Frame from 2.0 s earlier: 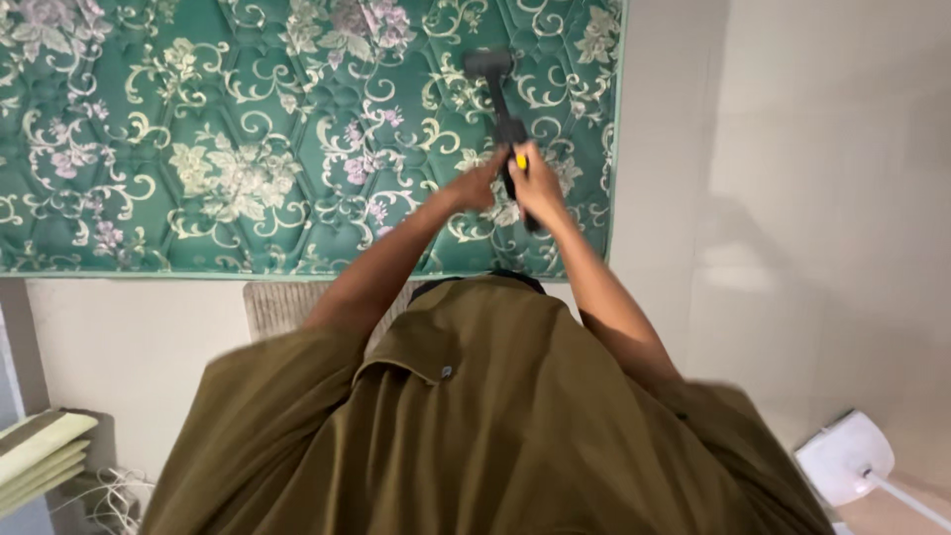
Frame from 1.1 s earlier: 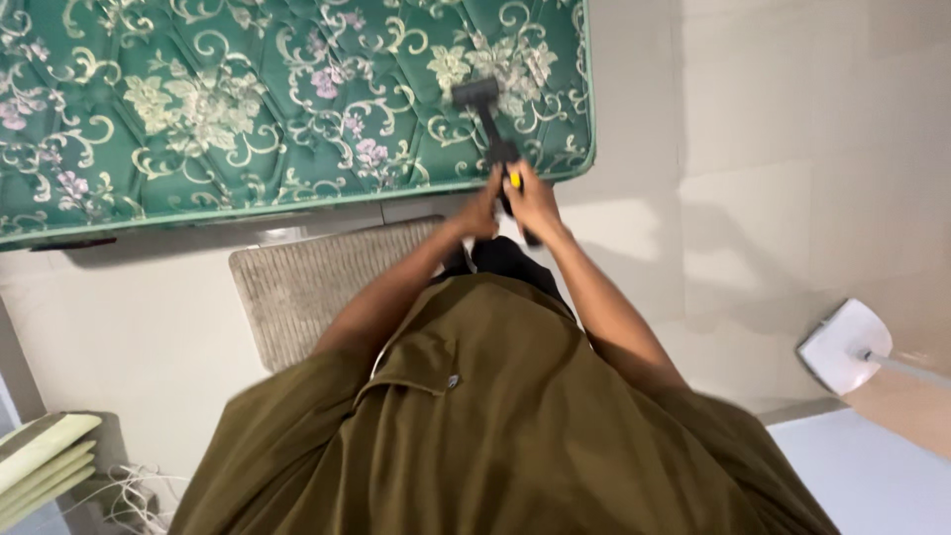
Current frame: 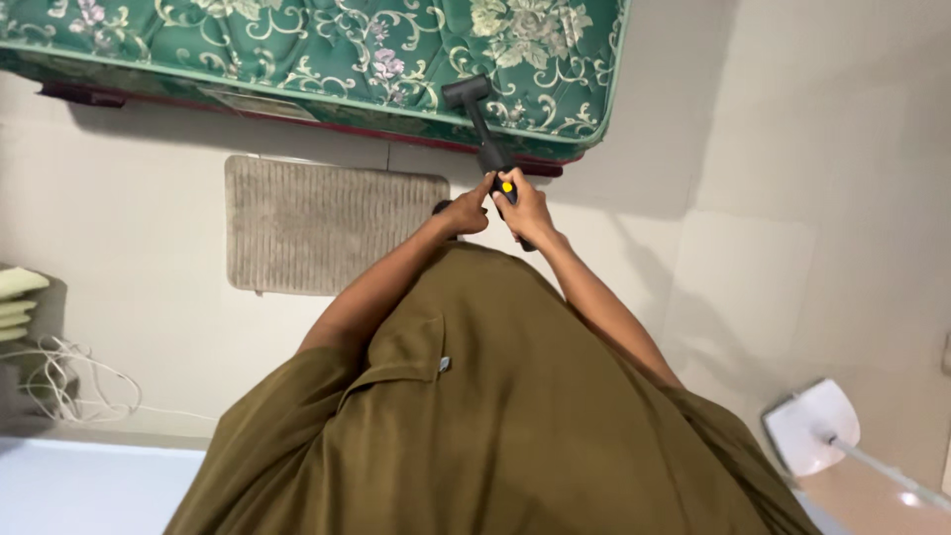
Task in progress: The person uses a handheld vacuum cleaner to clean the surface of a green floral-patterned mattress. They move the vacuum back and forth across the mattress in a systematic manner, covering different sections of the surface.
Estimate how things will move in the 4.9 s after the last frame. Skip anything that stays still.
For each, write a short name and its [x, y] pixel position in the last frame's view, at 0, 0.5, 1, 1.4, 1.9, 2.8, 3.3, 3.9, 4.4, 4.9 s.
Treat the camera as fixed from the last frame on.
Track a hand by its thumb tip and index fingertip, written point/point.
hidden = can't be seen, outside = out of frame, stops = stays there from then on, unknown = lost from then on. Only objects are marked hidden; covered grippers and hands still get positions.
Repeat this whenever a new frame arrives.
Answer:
black handheld vacuum cleaner: [495, 158] [482, 163] [450, 99] [434, 115] [391, 106] [348, 87] [499, 134] [540, 135] [612, 136] [677, 150]
left hand: [481, 214]/[491, 170] [466, 227]/[472, 182] [451, 164]/[448, 111] [444, 177]/[441, 127] [412, 154]/[402, 119] [391, 128]/[362, 105] [530, 187]/[507, 146] [577, 172]/[542, 142] [640, 177]/[602, 150] [697, 199]/[664, 164]
right hand: [496, 194]/[501, 179] [493, 200]/[489, 182] [463, 133]/[462, 112] [452, 140]/[448, 120] [410, 121]/[403, 104] [365, 99]/[353, 81] [523, 151]/[510, 134] [571, 156]/[557, 138] [643, 143]/[627, 128] [722, 165]/[706, 147]

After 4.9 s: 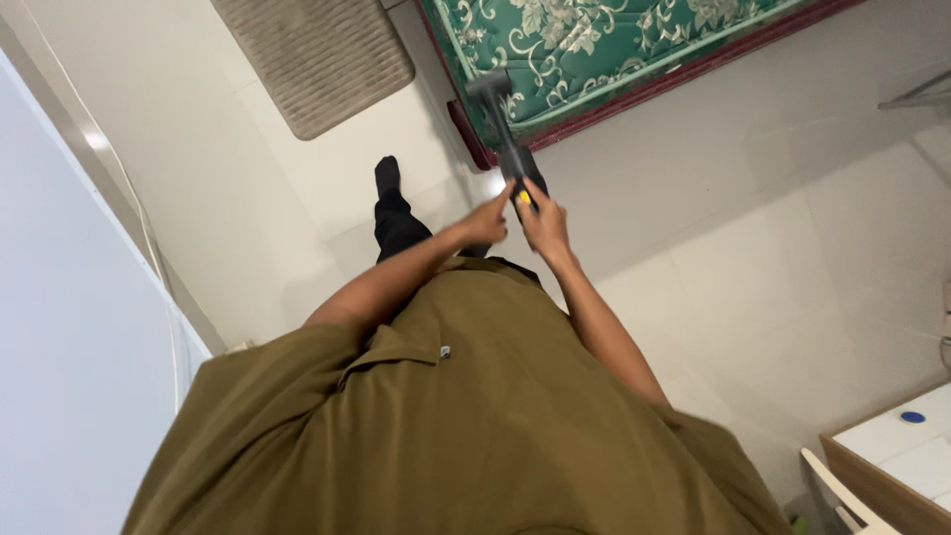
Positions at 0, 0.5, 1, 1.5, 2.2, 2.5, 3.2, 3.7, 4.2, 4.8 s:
black handheld vacuum cleaner: [516, 162] [521, 175] [515, 153] [514, 162] [556, 140] [604, 89] outside outside outside outside
left hand: [499, 231]/[510, 182] [497, 238]/[513, 194] [491, 212]/[507, 166] [484, 214]/[505, 169] [539, 205]/[544, 151] [576, 149]/[594, 97] [612, 73]/[630, 16] outside outside outside
right hand: [515, 191]/[523, 167] [523, 215]/[529, 193] [514, 189]/[521, 166] [508, 198]/[519, 177] [553, 168]/[566, 153] [614, 113]/[622, 96] [664, 4]/outside outside outside outside

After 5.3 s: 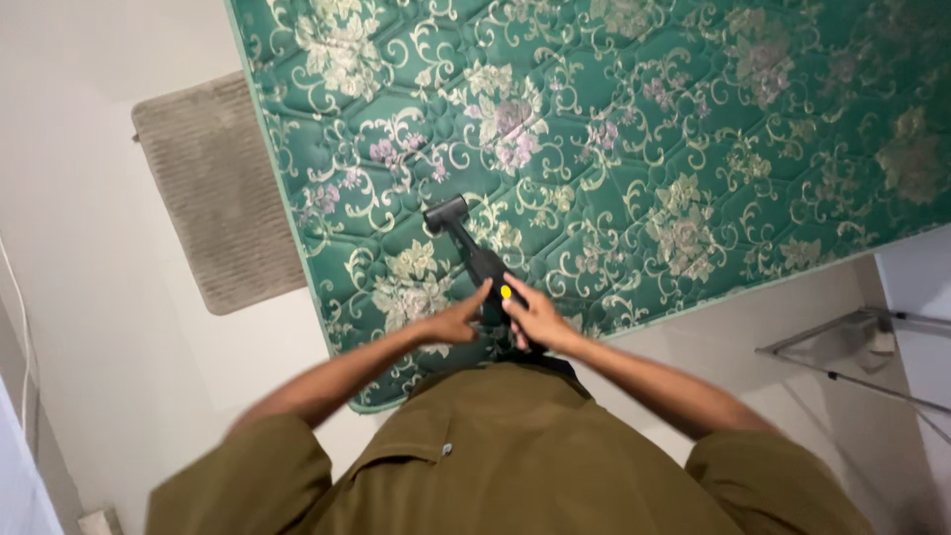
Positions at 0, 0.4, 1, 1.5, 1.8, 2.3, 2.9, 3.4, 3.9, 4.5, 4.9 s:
black handheld vacuum cleaner: [484, 266] [463, 173] [478, 145] [473, 143] [502, 217] [504, 194] [528, 219] [555, 317] [575, 390] [598, 450] [581, 445]
left hand: [474, 334]/[488, 281] [463, 230]/[460, 184] [483, 197]/[471, 153] [464, 200]/[467, 155] [483, 277]/[500, 229] [493, 236]/[500, 193] [518, 269]/[519, 224] [553, 360]/[551, 316] [565, 430]/[571, 386] [590, 488]/[585, 442] [579, 468]/[575, 429]
right hand: [505, 302]/[504, 273] [469, 203]/[475, 181] [475, 174]/[481, 150] [478, 170]/[481, 147] [520, 247]/[518, 224] [519, 212]/[516, 194] [547, 244]/[540, 229] [579, 348]/[570, 329] [607, 426]/[596, 403] [626, 497]/[614, 473] [605, 489]/[595, 465]

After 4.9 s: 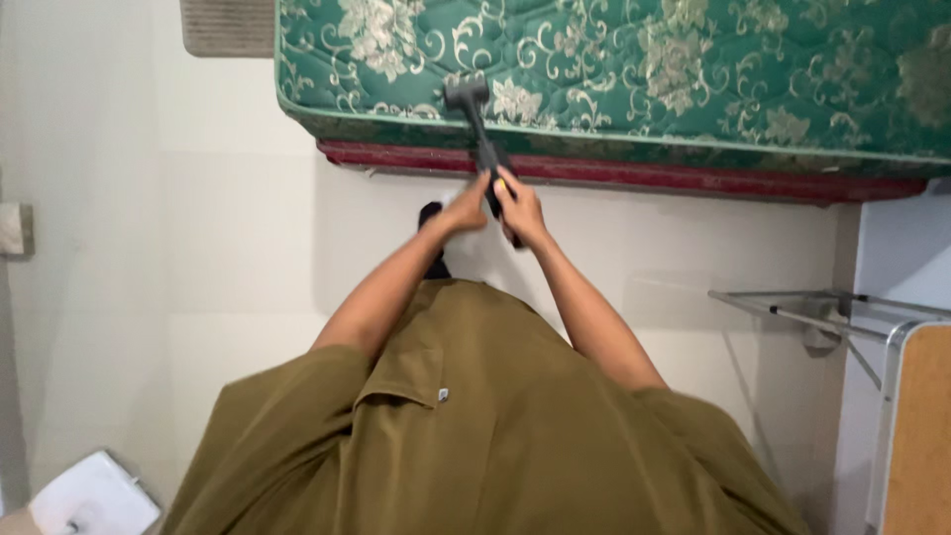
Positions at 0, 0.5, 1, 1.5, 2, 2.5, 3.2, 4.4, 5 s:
black handheld vacuum cleaner: [492, 159] [451, 70] [437, 29] outside outside outside outside outside [512, 8]
left hand: [485, 212]/[493, 166] [453, 133]/[449, 88] [441, 108]/[440, 55] [448, 53]/outside [450, 2]/outside outside outside [475, 37]/outside [473, 82]/[505, 38]
right hand: [498, 184]/[497, 167] [455, 89]/[456, 76] [433, 34]/[440, 21] outside outside outside outside outside [508, 15]/[516, 4]

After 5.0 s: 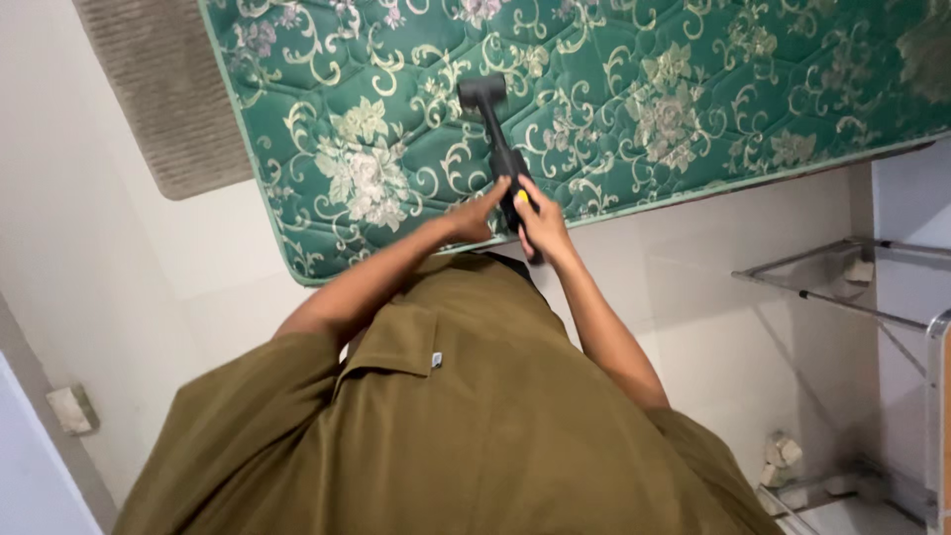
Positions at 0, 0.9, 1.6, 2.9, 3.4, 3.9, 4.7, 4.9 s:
black handheld vacuum cleaner: [510, 166] [458, 181] [481, 216] [487, 287] [466, 340] [444, 326] [368, 223] [353, 173]
left hand: [484, 228]/[504, 178] [464, 233]/[448, 183] [463, 272]/[473, 221] [479, 328]/[489, 282] [460, 376]/[465, 331] [434, 361]/[449, 318] [368, 269]/[382, 224] [355, 222]/[363, 174]
right hand: [516, 200]/[517, 178] [453, 212]/[456, 188] [480, 251]/[487, 228] [495, 332]/[494, 306] [472, 388]/[472, 361] [452, 374]/[451, 347] [366, 257]/[369, 234] [344, 208]/[355, 183]

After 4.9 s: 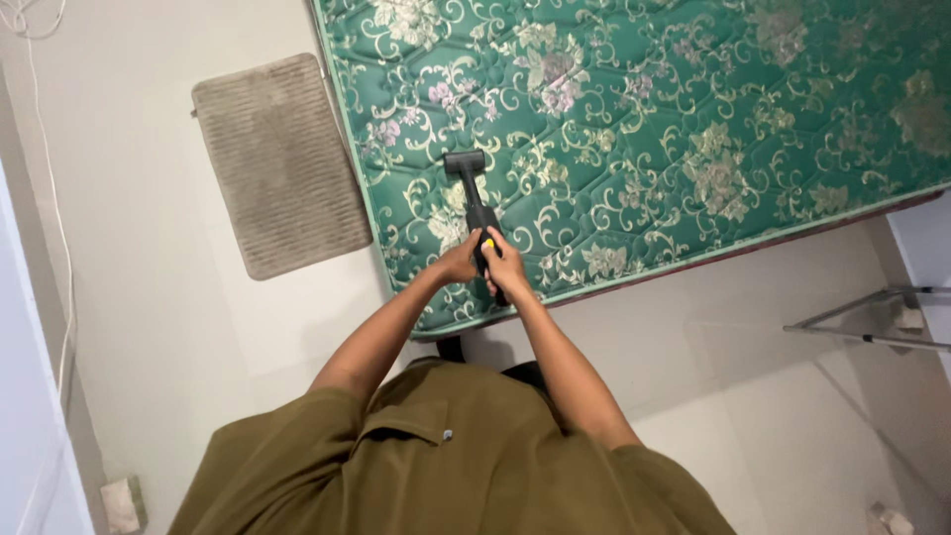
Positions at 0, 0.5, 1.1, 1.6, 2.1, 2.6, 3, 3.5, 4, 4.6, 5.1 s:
black handheld vacuum cleaner: [481, 221] [487, 217] [491, 176] [490, 162] [476, 88] [478, 60] [496, 84] [521, 125] [522, 52] [535, 24] [548, 41]
left hand: [475, 267]/[480, 226] [494, 266]/[482, 214] [476, 235]/[490, 190] [470, 227]/[482, 181] [466, 154]/[472, 101] [478, 122]/[469, 77] [477, 150]/[490, 97] [491, 192]/[513, 145] [496, 117]/[512, 75] [506, 89]/[528, 46] [521, 101]/[533, 63]
right hand: [484, 247]/[488, 228] [483, 235]/[487, 217] [496, 194]/[497, 180] [493, 178]/[494, 165] [478, 102]/[478, 90] [476, 69]/[479, 61] [495, 92]/[496, 84] [523, 135]/[526, 126] [525, 58]/[527, 50] [537, 33]/[538, 24] [547, 47]/[551, 40]

